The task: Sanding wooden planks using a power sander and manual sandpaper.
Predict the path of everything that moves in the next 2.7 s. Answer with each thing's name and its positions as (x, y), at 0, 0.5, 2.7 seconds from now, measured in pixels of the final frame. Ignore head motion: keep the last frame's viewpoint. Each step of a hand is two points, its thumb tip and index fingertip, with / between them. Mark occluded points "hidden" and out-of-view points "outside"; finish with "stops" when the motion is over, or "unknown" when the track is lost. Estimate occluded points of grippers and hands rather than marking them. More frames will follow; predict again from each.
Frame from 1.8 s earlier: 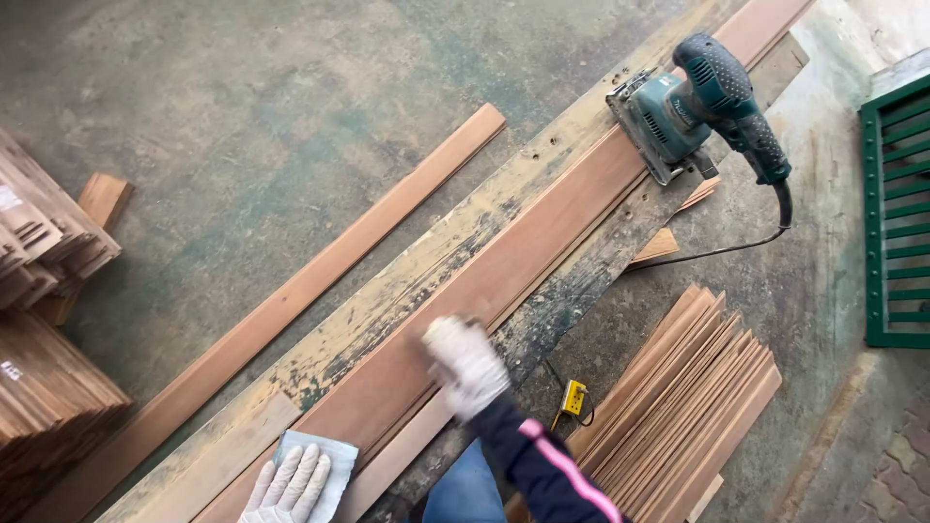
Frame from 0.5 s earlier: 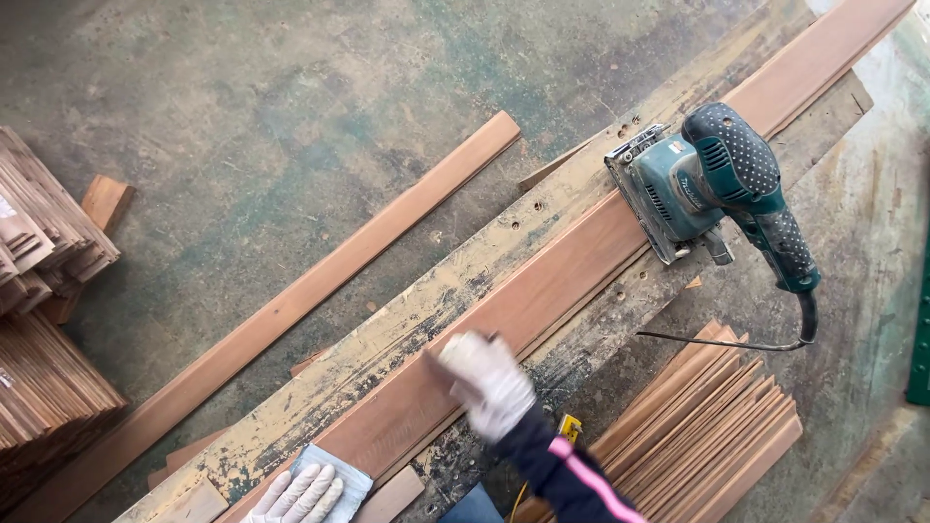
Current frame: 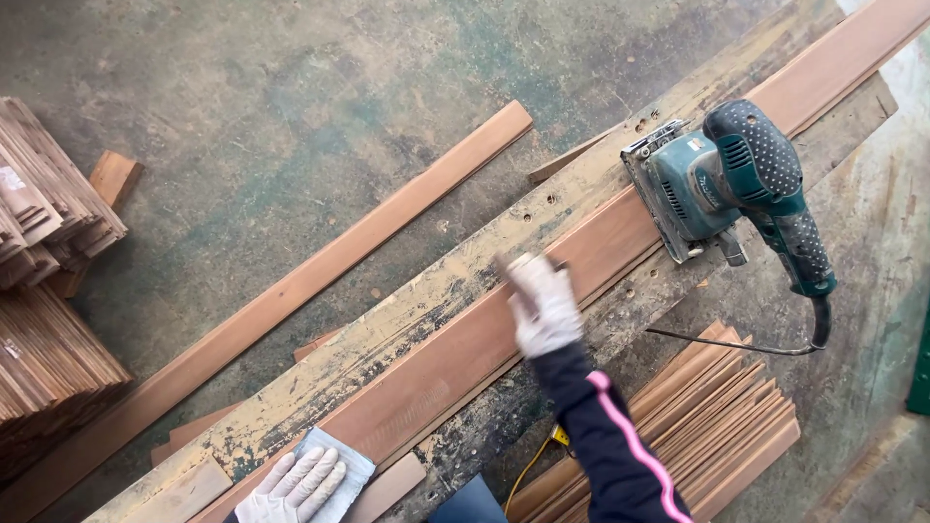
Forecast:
brown sandpaper sheet: (526, 276) (594, 277) (446, 406)
light blue folded sandpaper: hidden (328, 477) outside
right hand: (508, 306)/(503, 273) (538, 315)/(555, 288) (433, 423)/(441, 396)

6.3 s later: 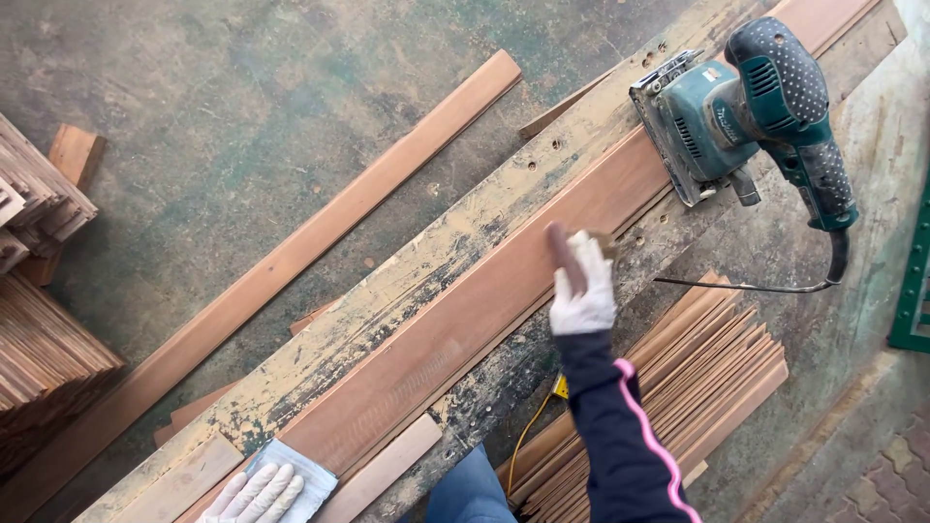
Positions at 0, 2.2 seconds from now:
brown sandpaper sheet: (577, 253) (338, 440)
light blue folded sandpaper: (295, 482) outside
left hand: (282, 506)/(294, 475) outside
right hand: (560, 271)/(578, 241) (370, 446)/(350, 423)

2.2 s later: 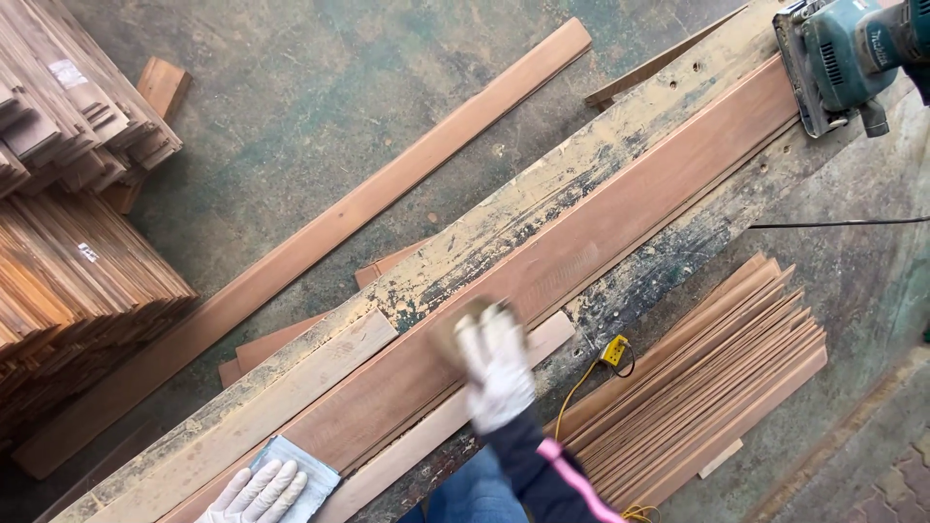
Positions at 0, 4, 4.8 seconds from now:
brown sandpaper sheet: (468, 330) (566, 264) (379, 426)
right hand: (492, 342)/(487, 308) (557, 285)/(582, 256) (407, 428)/(401, 392)

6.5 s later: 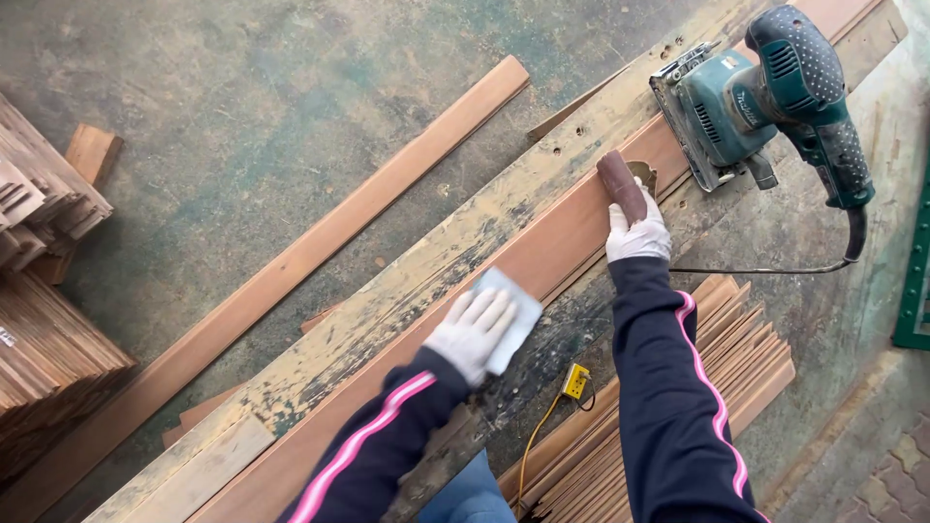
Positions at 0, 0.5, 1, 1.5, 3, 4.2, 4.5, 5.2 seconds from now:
brown sandpaper sheet: (626, 183) (430, 345) (448, 301) (602, 187) (422, 348) (382, 412) (603, 235) (424, 411)
light blue folded sandpaper: (503, 317) (349, 434) (300, 492) (295, 497) hidden outside (467, 371) (307, 501)
left hand: (487, 356)/(509, 306) (347, 465)/(358, 420) (288, 520)/(298, 489) outside/(297, 492) unknown
right hand: (611, 208)/(637, 185) (444, 375)/(446, 338) (452, 340)/(448, 305) (573, 226)/(598, 205) (445, 373)/(455, 340) (417, 426)/(397, 405) (589, 261)/(603, 235) (460, 409)/(444, 375)

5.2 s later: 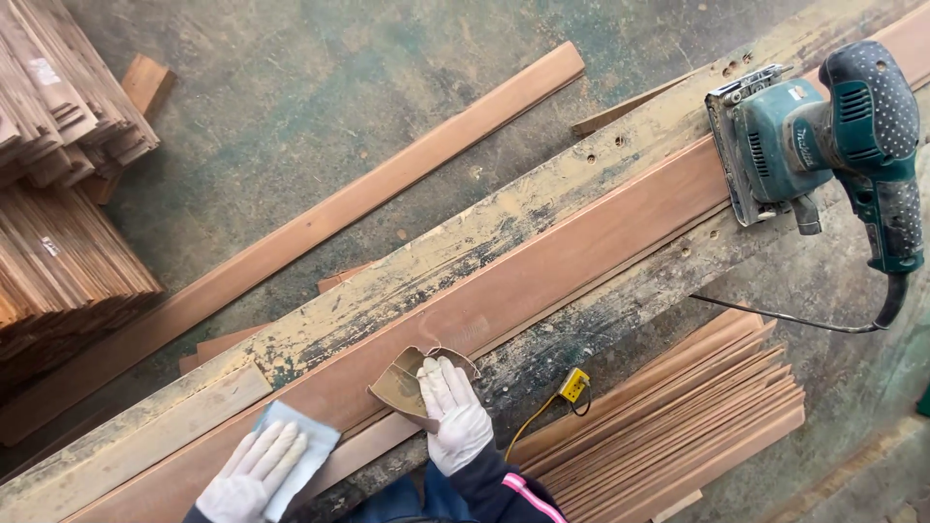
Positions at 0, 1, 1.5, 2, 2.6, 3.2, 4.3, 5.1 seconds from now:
brown sandpaper sheet: (418, 385) (503, 268) (551, 230) (592, 212) (529, 310) (396, 378) (407, 393) (465, 358)
light blue folded sandpaper: (295, 452) hidden hidden hidden outside (180, 518) (176, 522) outside
right hand: (455, 388)/(443, 352) (495, 291)/(515, 265) (530, 260)/(549, 237) (554, 246)/(579, 219) (488, 335)/(503, 311) (370, 405)/(358, 373) (390, 401)/(385, 371) (431, 375)/(440, 349)

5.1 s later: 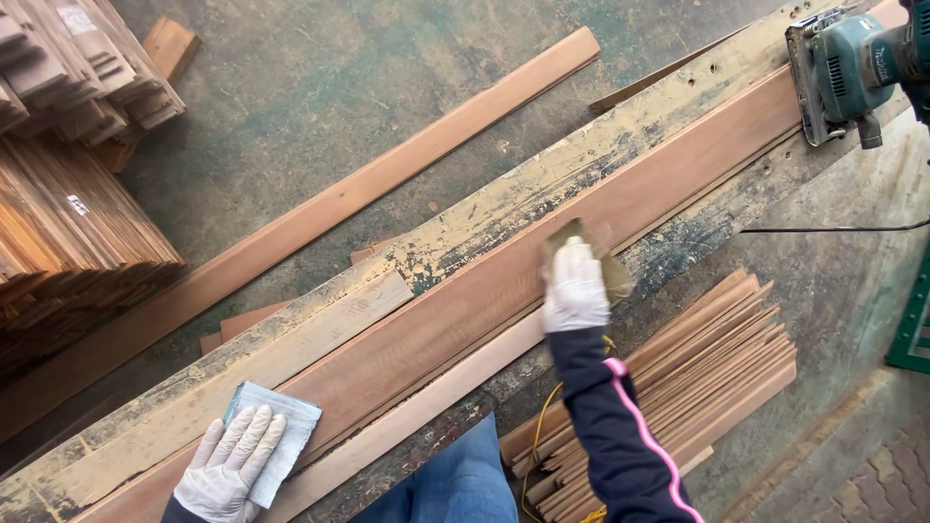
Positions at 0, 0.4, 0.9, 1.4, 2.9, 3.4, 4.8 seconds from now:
brown sandpaper sheet: (584, 261) (586, 252) (604, 251) (589, 258) hidden (423, 321) (418, 356)
light blue folded sandpaper: (273, 436) (272, 435) (270, 434) (277, 439) (598, 237) (272, 395) (280, 455)
left hand: (268, 471)/(277, 422) (271, 471)/(275, 422) (273, 475)/(273, 422) (271, 475)/(270, 423) (597, 267)/(599, 229) (294, 424)/(262, 387) (332, 451)/(265, 441)
right hand: (547, 282)/(559, 255) (547, 269)/(558, 248) (515, 311)/(519, 283) (551, 264)/(566, 248) (661, 192)/(658, 175) (410, 358)/(388, 337) (434, 387)/(396, 382)

